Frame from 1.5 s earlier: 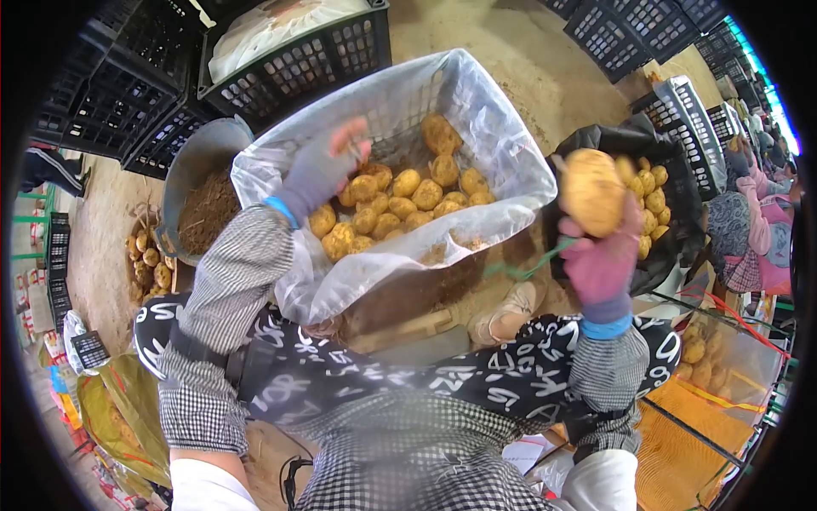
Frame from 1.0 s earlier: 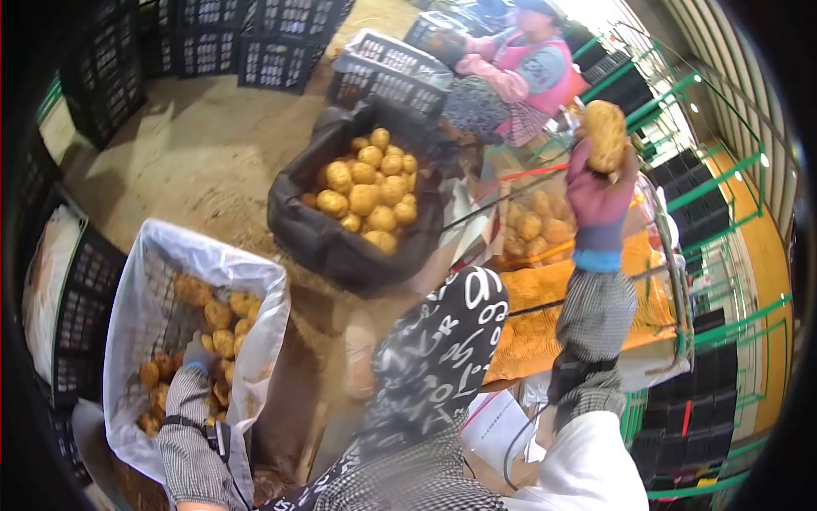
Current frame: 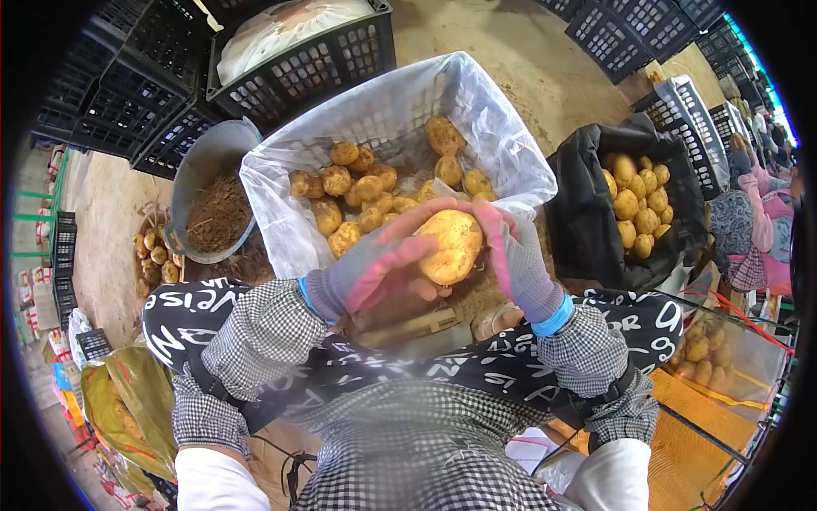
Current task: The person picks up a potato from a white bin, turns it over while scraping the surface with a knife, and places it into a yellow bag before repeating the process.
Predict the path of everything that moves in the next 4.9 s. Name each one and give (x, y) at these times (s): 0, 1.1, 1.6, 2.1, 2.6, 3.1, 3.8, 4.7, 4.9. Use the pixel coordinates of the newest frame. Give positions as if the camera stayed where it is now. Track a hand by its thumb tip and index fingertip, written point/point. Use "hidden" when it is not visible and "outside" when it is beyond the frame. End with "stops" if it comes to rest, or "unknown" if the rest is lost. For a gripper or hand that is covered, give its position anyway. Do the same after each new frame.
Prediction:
yellow potato: (448, 247) (441, 247) (441, 235) (445, 234) (445, 233) (525, 207) hidden hidden hidden
yellow potato: (430, 190) (430, 190) (430, 190) (430, 190) (430, 190) (430, 190) (443, 181) (462, 245) (456, 243)
small knife with green cord: hidden (465, 197) (468, 191) (474, 188) (491, 183) (548, 180) (600, 170) hidden hidden
left hand: (437, 234)/(462, 211) (421, 228)/(446, 211) (428, 230)/(443, 205) (431, 266)/(433, 189) (401, 225)/(415, 194) (359, 168)/(366, 170) (447, 184)/(447, 174) (450, 286)/(455, 215) (451, 276)/(435, 199)
right hand: (481, 213)/(452, 208) (460, 222)/(458, 226) (471, 225)/(445, 208) (452, 258)/(444, 204) (447, 274)/(450, 201) (548, 213)/(524, 192) (589, 196)/(577, 175) (467, 276)/(461, 204) (450, 283)/(464, 197)

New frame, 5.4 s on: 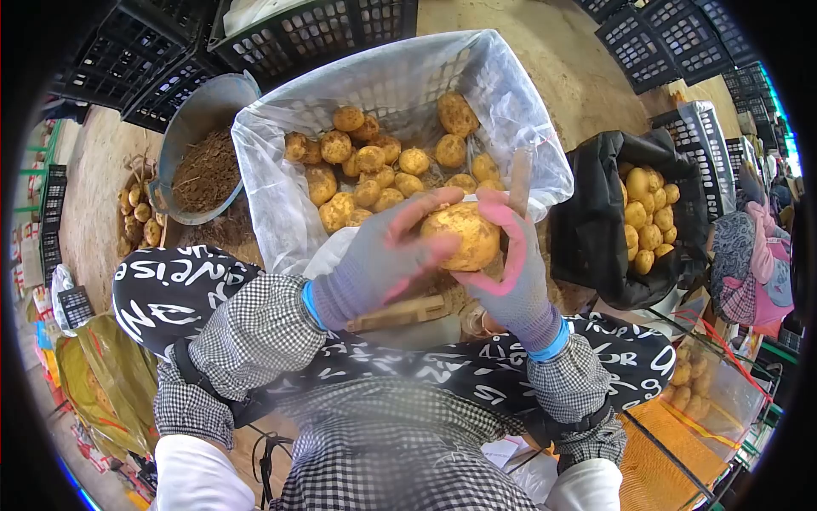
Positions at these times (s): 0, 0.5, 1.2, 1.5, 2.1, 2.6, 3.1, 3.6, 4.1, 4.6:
yellow potato: (461, 236) (487, 253) (680, 177) stops
yellow potato: (461, 185) (461, 185) (446, 159) (491, 199) (453, 227) (457, 231) (457, 236) (679, 223) hidden hidden
yellow potato: (484, 169) (484, 169) (484, 169) (484, 169) (484, 169) (484, 169) (484, 169) (484, 169) (490, 166) (503, 162)
small knife with green cord: (518, 185) (523, 202) (623, 176) (528, 163) (491, 171) (499, 177) (488, 184) (517, 174) (543, 165) (567, 158)
left hand: (450, 232)/(462, 201) (461, 277)/(475, 261) (454, 155)/(455, 149) (501, 185)/(500, 160) (464, 265)/(459, 180) (463, 241)/(459, 180) (470, 264)/(466, 195) (412, 157)/(406, 142) (501, 176)/(498, 162) (513, 166)/(497, 140)
right hand: (458, 267)/(480, 205) (480, 270)/(503, 217) (627, 203)/(611, 182) (478, 237)/(517, 174) (445, 266)/(464, 183) (455, 266)/(482, 193) (446, 271)/(479, 201) (687, 258)/(680, 209) unknown

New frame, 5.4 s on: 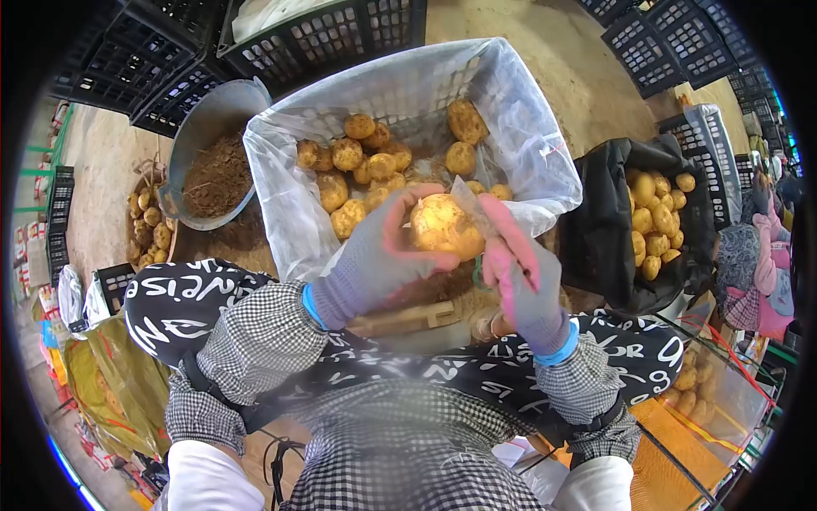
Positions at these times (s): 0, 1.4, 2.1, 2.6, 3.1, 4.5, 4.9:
yellow potato: (446, 227) (582, 211) hidden hidden hidden hidden hidden
yellow potato: hidden hidden hidden (542, 221) (499, 253) hidden hidden
small knife with green cord: (472, 208) (594, 183) (581, 176) (569, 171) (523, 187) hidden (706, 502)
left hand: (456, 263)/(439, 201) (553, 191)/(542, 156) (515, 201)/(517, 176) (560, 199)/(547, 185) (479, 237)/(493, 226) (519, 209)/(523, 188) (510, 195)/(516, 170)
right hand: (496, 246)/(487, 199) (576, 238)/(588, 201) unknown

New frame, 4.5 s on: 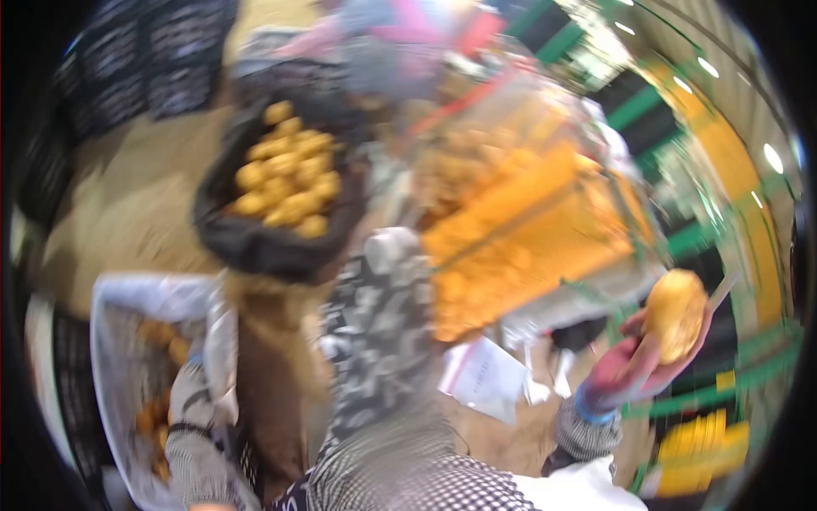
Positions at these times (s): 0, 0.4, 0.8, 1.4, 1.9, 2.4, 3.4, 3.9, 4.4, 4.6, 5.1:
yellow potato: (675, 316) (680, 255) hidden hidden hidden hidden hidden hidden hidden hidden hidden
yellow potato: hidden hidden (172, 345) (220, 403) (222, 384) (212, 392) (221, 399) (226, 384) (227, 372) (220, 377) (229, 376)
small knife with green cord: (717, 295) (461, 341) (163, 317) (153, 425) (154, 410) (166, 410) (184, 436) (170, 423) (157, 409) (144, 385) (151, 400)
left hand: (222, 323)/(208, 310) (208, 328)/(191, 314) (147, 390)/(139, 362) (166, 453)/(169, 423) (160, 446)/(175, 417) (158, 449)/(171, 424) (170, 446)/(184, 427) (209, 446)/(160, 424) (187, 454)/(178, 427) (191, 455)/(155, 423) (178, 453)/(159, 423)
right hand: (661, 328)/(704, 302) (739, 247)/(743, 229) (222, 366)/(182, 345) (214, 451)/(163, 429) (178, 430)/(161, 390) (181, 403)/(163, 396) (199, 423)/(179, 421) (182, 401)/(183, 413) (184, 420)/(173, 409) (203, 438)/(162, 400) (203, 444)/(170, 396)

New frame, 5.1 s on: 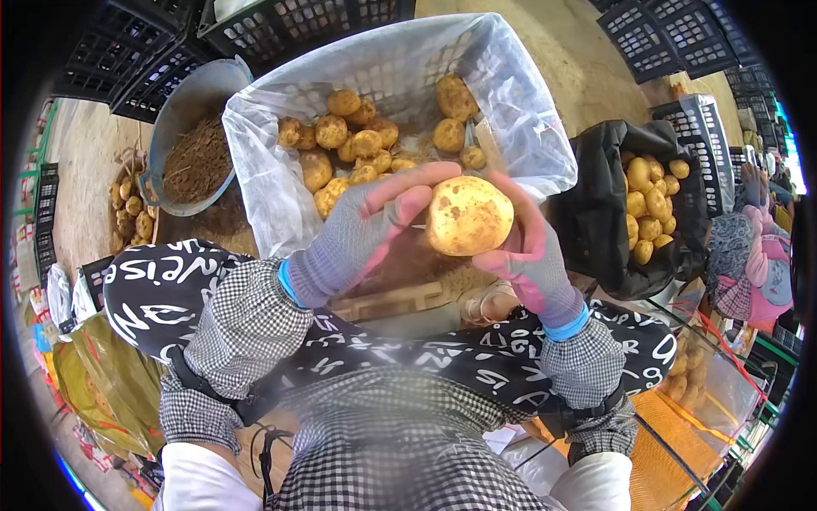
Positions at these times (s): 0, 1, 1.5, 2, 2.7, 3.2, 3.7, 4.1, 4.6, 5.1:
yellow potato: (468, 216) (447, 230) (668, 205) (632, 171) stops
dirty round potato: (448, 135) (448, 135) (448, 135) (474, 137) (456, 225) (436, 202) (428, 209) (434, 208) (437, 205) (429, 208)
small knife with green cord: (490, 151) (486, 160) (572, 170) (633, 182) (504, 166) (489, 161) (462, 181) (469, 174) (439, 205) (451, 190)
left hand: (442, 219)/(447, 162) (459, 264)/(457, 189) (429, 156)/(415, 141) (487, 134)/(475, 128) (465, 240)/(445, 172) (413, 169)/(451, 172) (411, 187)/(422, 178) (404, 172)/(431, 183) (456, 248)/(442, 170) (449, 244)/(429, 171)
right hand: (480, 263)/(488, 175) (470, 259)/(479, 191) (678, 234)/(667, 211) (620, 214)/(616, 188) (445, 273)/(483, 186) (470, 232)/(489, 171) (484, 220)/(474, 176) (480, 216)/(475, 174) (460, 240)/(453, 194) (469, 221)/(463, 183)

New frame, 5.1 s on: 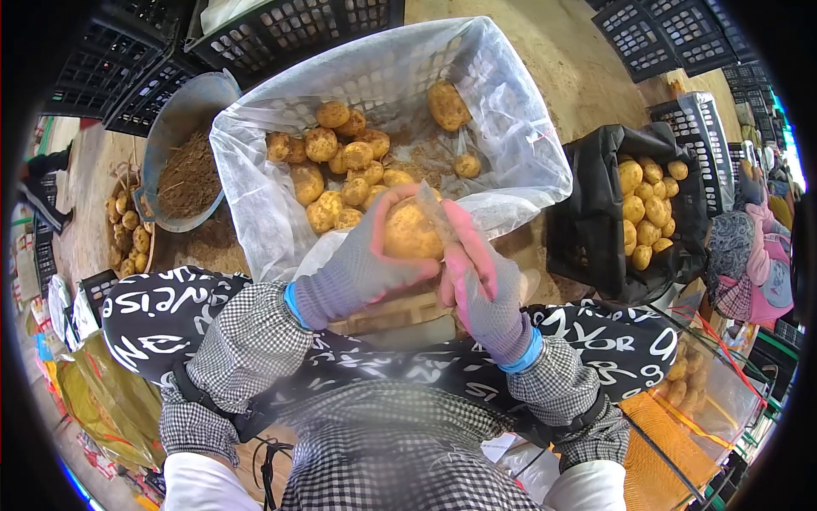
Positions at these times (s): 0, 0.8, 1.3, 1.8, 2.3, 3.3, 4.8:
dirty round potato: (415, 231) (415, 239) (423, 234) (422, 229) (423, 238) (436, 238) (398, 221)
small knife with green cord: (435, 215) (429, 224) (415, 234) (507, 170) hidden hidden hidden
left hand: (434, 270)/(414, 192) (433, 277)/(420, 202) (431, 283)/(425, 202) (429, 261)/(426, 188) (431, 273)/(431, 197) (439, 286)/(423, 194) (404, 277)/(418, 183)
right hand: (453, 249)/(448, 206) (445, 260)/(441, 217) (437, 275)/(432, 227) (477, 222)/(486, 177) (458, 209)/(434, 205) (483, 208)/(445, 204) (449, 238)/(440, 185)

